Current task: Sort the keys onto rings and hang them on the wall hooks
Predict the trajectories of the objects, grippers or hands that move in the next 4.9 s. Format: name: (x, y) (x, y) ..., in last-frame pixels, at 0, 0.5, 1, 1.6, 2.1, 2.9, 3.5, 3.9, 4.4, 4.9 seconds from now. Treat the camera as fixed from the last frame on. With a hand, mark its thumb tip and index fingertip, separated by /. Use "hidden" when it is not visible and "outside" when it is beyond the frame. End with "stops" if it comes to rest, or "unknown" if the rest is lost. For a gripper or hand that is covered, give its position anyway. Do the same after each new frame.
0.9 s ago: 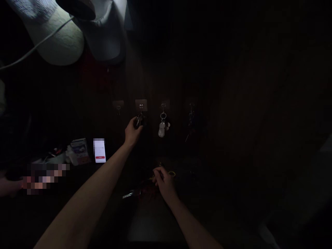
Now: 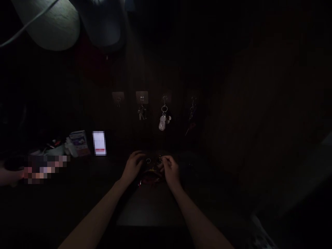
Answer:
small black key: hidden hidden hidden hidden hidden (148, 163) (128, 156) (125, 155) (122, 142) (117, 111)
key with yellow cord: (160, 168) (165, 169) (151, 170) (159, 169) stops
left hand: (143, 161)/(147, 156) (145, 170)/(147, 167) (148, 175)/(150, 178) (144, 169)/(147, 161) (145, 166)/(147, 165) (144, 165)/(145, 160) (126, 153)/(127, 149) (124, 153)/(123, 148) (122, 136)/(121, 134) (116, 110)/(113, 108)
right hand: (163, 157)/(161, 160) (176, 154)/(174, 156) (159, 166)/(155, 164) (153, 169)/(147, 166) (152, 166)/(149, 164) (155, 162)/(154, 159) (168, 157)/(168, 156) (167, 160)/(165, 159) stops

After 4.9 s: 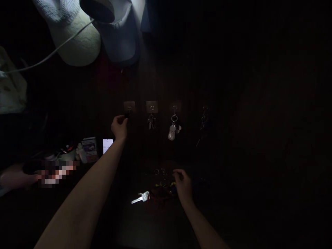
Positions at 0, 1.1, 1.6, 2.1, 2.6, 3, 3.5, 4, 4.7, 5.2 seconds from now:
left hand: (127, 119)/(125, 116) (134, 138)/(131, 136) (154, 169)/(158, 162) (158, 177)/(164, 170) (148, 176)/(154, 169) (145, 176)/(151, 169) (145, 166)/(145, 162) (152, 167)/(151, 162) (155, 165)/(154, 162) (159, 168)/(161, 171)
right hand: (176, 173)/(173, 172) (175, 173)/(173, 173) (176, 173)/(173, 173) (175, 173)/(172, 173) (174, 173)/(172, 173) (174, 173)/(172, 173) (174, 173)/(172, 173) (168, 176)/(165, 168) (159, 182)/(159, 183) (168, 174)/(166, 174)

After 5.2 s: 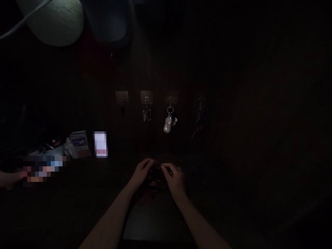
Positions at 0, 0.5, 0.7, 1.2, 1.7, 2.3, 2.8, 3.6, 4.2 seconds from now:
keychain with orange strap: (157, 168) (157, 166) (158, 167) (156, 167) (157, 167) (163, 165) (151, 157) (131, 122) (127, 122)
left hand: (155, 161)/(156, 164) (157, 165)/(158, 164) (155, 163)/(157, 163) (154, 162)/(156, 164) (147, 160)/(148, 160) (157, 166)/(158, 168) (146, 146)/(146, 149) (127, 102)/(127, 103) (121, 107)/(120, 108)
right hand: (163, 166)/(161, 167) (164, 168)/(159, 168) (165, 168)/(162, 164) (162, 170)/(157, 163) (161, 170)/(158, 163) (166, 167)/(165, 162) (160, 171)/(162, 157) (160, 171)/(159, 162) (160, 172)/(158, 163)

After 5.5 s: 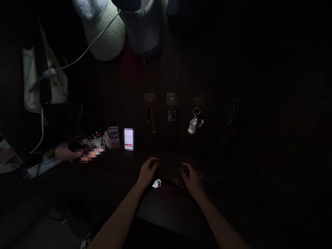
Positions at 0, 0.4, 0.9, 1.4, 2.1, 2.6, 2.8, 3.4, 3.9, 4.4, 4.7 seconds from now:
key with yellow cord: (200, 175) (200, 175) (200, 175) (196, 179) (198, 173) (190, 159) (184, 161) (192, 158) (188, 161) (186, 163) (177, 159)
left hand: (158, 164)/(159, 161) (164, 173)/(167, 172) (163, 173)/(165, 174) (151, 164)/(152, 163) (194, 175)/(196, 170) (188, 155)/(186, 157) (184, 151)/(181, 155) (187, 152)/(188, 152) (182, 159)/(180, 155) (180, 159)/(177, 158) (177, 152)/(172, 149)
right hand: (182, 170)/(180, 164) (187, 169)/(183, 167) (202, 165)/(198, 163) (205, 172)/(201, 167) (198, 168)/(196, 163) (204, 166)/(199, 161) (200, 168)/(196, 163) (194, 169)/(196, 164) (199, 167)/(195, 165) stops

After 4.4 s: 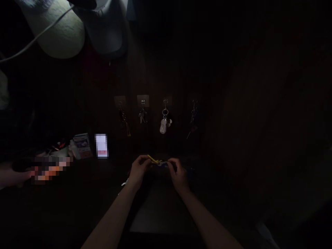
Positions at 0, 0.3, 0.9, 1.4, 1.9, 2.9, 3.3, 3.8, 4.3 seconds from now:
key with yellow cord: (157, 162) (149, 159) (123, 127) (120, 116) (122, 120) (121, 117) stops
left hand: (152, 159)/(150, 158) (148, 152)/(145, 150) (124, 122)/(125, 120) (118, 108)/(119, 106) (119, 113)/(120, 111) (121, 136)/(118, 127) (133, 158)/(131, 149) (119, 160)/(121, 156) (132, 171)/(132, 174)
right hand: (170, 163)/(168, 162) (169, 163)/(168, 161) (168, 164)/(166, 162) (168, 163)/(165, 162) (168, 162)/(165, 162) (178, 159)/(176, 158) (196, 157)/(194, 157) (186, 162)/(183, 161) (170, 168)/(165, 169)

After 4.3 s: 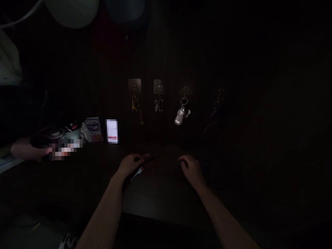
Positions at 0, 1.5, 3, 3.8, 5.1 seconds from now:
key with red cord: (150, 166) (167, 164) (169, 166) (138, 122) (135, 111)
left hand: (144, 160)/(143, 162) (166, 165)/(169, 164) (169, 163)/(167, 166) (140, 113)/(137, 115) (136, 105)/(136, 105)
right hand: (183, 161)/(178, 161) (170, 162)/(168, 162) (172, 160)/(170, 163) stops

